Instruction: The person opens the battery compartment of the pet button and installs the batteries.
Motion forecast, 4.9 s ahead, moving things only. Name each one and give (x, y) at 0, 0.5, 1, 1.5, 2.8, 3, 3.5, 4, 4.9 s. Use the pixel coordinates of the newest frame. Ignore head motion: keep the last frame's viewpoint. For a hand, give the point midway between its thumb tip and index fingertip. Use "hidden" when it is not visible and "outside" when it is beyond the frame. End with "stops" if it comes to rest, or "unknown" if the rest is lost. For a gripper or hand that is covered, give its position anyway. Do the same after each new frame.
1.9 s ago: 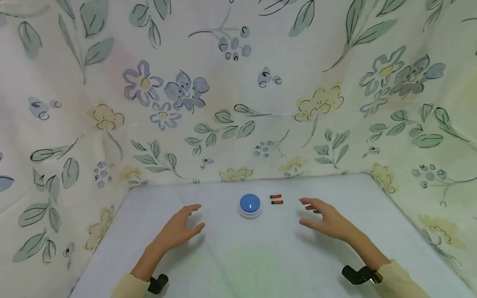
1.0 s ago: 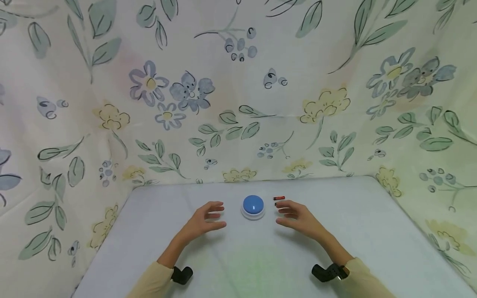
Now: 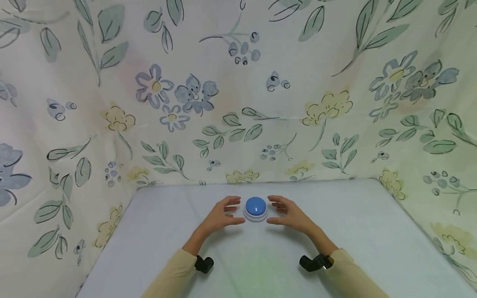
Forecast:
blue and white pet button: (256, 209) (256, 209) (256, 208) (255, 208) (256, 216) (257, 218) stops
left hand: (242, 210) (251, 209) (253, 208) (253, 208) (255, 215) (256, 217) (260, 220) (259, 215) (261, 216)
right hand: (268, 211) (262, 209) (259, 208) (259, 208) (262, 218) (263, 221) (264, 223) (266, 219) (265, 219)

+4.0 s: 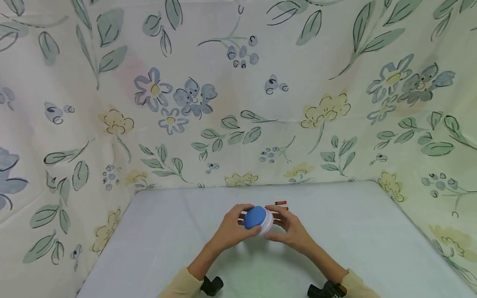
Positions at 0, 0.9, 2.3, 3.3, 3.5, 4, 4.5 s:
left hand: (258, 219) (260, 219) (260, 217) (260, 226) (259, 227) (256, 231) (255, 231)

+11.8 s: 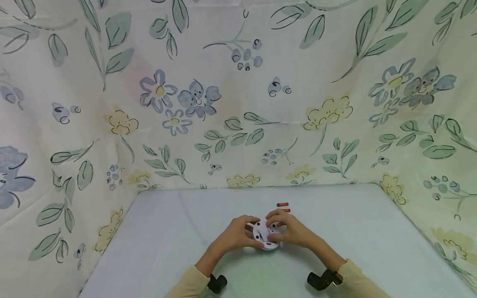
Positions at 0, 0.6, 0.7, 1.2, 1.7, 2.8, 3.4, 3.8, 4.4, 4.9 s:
blue and white pet button: (266, 235) (266, 236) (265, 235) (261, 233) (256, 233) stops
white battery cover: (267, 230) (273, 224) (276, 223) (292, 225) (297, 232) (292, 240) stops
left hand: (262, 235) (260, 235) (260, 235) (255, 233) stops
right hand: (267, 234) (276, 228) (280, 228) (295, 229) (302, 236) (300, 221) (298, 201) (287, 199) (284, 206) (288, 205)

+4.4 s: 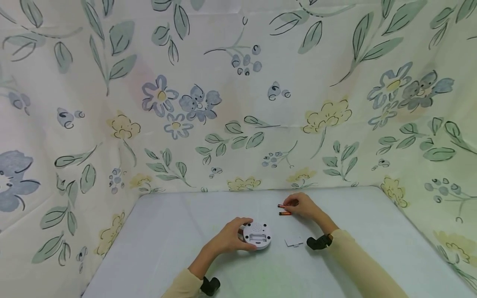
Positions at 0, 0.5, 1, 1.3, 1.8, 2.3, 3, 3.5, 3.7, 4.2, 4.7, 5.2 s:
orange and black battery: (283, 206) (288, 205) (287, 210) (285, 212) (273, 221) (263, 232) (258, 232) stops
right hand: (285, 209) (288, 208) (289, 213) (286, 216) (275, 224) (265, 232) (260, 235) (262, 230) (262, 225) (260, 225) (258, 226) (270, 220)

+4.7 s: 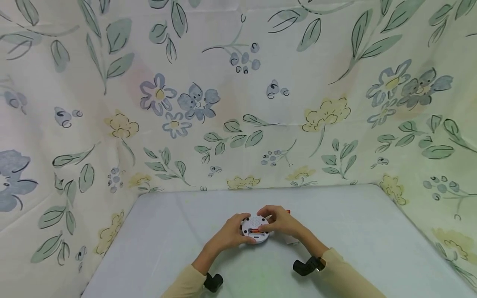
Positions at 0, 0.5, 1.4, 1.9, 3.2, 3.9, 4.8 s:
orange and black battery: (288, 211) (288, 211) (288, 211) (288, 211) (283, 211) (272, 216) (264, 224)
right hand: (257, 224) (269, 219) (295, 213) (289, 212) (282, 214) (275, 214) (266, 220)

